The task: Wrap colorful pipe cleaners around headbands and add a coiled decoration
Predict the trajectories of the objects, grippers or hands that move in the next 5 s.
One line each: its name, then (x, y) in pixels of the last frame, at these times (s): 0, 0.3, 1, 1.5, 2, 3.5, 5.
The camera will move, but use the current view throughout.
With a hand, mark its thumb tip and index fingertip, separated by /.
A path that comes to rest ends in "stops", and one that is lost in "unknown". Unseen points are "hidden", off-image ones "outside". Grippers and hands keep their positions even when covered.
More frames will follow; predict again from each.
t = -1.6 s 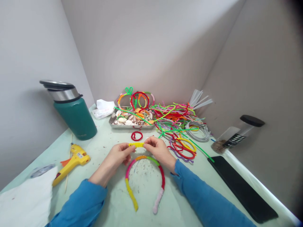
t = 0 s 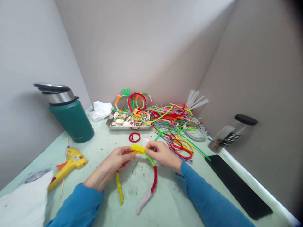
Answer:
multicolored pipe-cleaner-wrapped headband: (146, 156) (146, 156) (148, 158) (153, 163) (155, 165) (146, 160) (146, 161)
left hand: (140, 154)/(138, 155) (137, 148)/(135, 157) (138, 148)/(135, 158) (137, 148)/(134, 157) (135, 147)/(137, 156) (143, 154)/(140, 159) (143, 153)/(139, 159)
right hand: (147, 152)/(147, 154) (146, 150)/(148, 156) (144, 151)/(147, 157) (142, 152)/(144, 156) (143, 151)/(145, 155) (142, 151)/(142, 153) (141, 152)/(140, 154)

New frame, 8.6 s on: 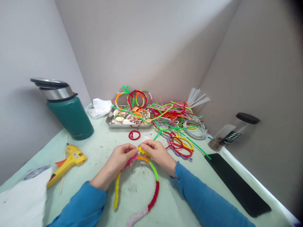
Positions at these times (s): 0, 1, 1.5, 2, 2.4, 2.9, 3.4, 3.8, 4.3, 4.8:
right hand: (141, 146)/(140, 150) (142, 148)/(142, 152) (141, 150)/(141, 152) (144, 151)/(142, 152) (144, 152)/(142, 153) (143, 151)/(141, 153) (141, 150)/(140, 151) stops

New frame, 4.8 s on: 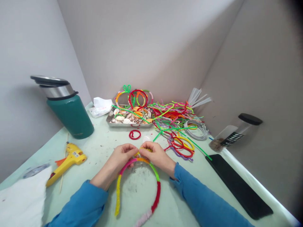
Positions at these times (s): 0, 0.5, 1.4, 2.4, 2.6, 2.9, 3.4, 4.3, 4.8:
multicolored pipe-cleaner-wrapped headband: (144, 160) (145, 161) (145, 158) (148, 158) (148, 155) stops
yellow coiled pipe cleaner: (139, 152) (138, 152) (140, 147) (138, 148) (138, 146) (138, 144) (138, 146) stops
right hand: (140, 151)/(142, 153) (141, 150)/(143, 153) (141, 150)/(143, 154) (142, 152)/(144, 152) (143, 147)/(144, 149) (144, 147)/(145, 148) (145, 147)/(143, 149) (146, 147)/(146, 150) (145, 147)/(146, 150)

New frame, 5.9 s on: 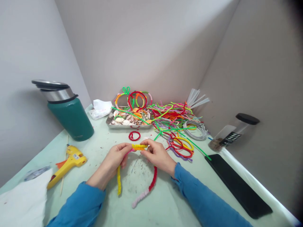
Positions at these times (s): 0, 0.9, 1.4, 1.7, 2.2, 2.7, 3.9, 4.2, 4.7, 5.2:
left hand: (135, 145)/(135, 150) (139, 149)/(138, 151) (137, 146)/(136, 143) (137, 147)/(136, 145) (138, 146)/(137, 142) (135, 147)/(137, 145) (134, 142)/(136, 147) (136, 145)/(137, 147) (137, 147)/(134, 147) (133, 149)/(134, 147)
right hand: (142, 152)/(140, 146) (142, 151)/(140, 136) (143, 148)/(140, 145) (144, 147)/(141, 147) (145, 143)/(143, 145) (146, 143)/(144, 145) (145, 147)/(145, 148) (145, 147)/(146, 147) (145, 147)/(145, 147) (149, 149)/(148, 148)

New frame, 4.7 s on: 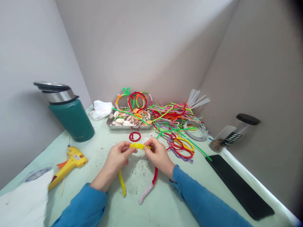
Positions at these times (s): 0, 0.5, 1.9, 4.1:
multicolored pipe-cleaner-wrapped headband: (144, 148) (145, 147) (145, 147) (142, 156)
yellow coiled pipe cleaner: (138, 146) (139, 145) (142, 154) (139, 153)
left hand: (138, 148)/(134, 148) (134, 150)/(134, 148) (130, 156)/(135, 155) (133, 145)/(131, 141)
right hand: (146, 148)/(146, 147) (149, 150)/(148, 149) (153, 152)/(151, 153) (64, 174)/(59, 175)

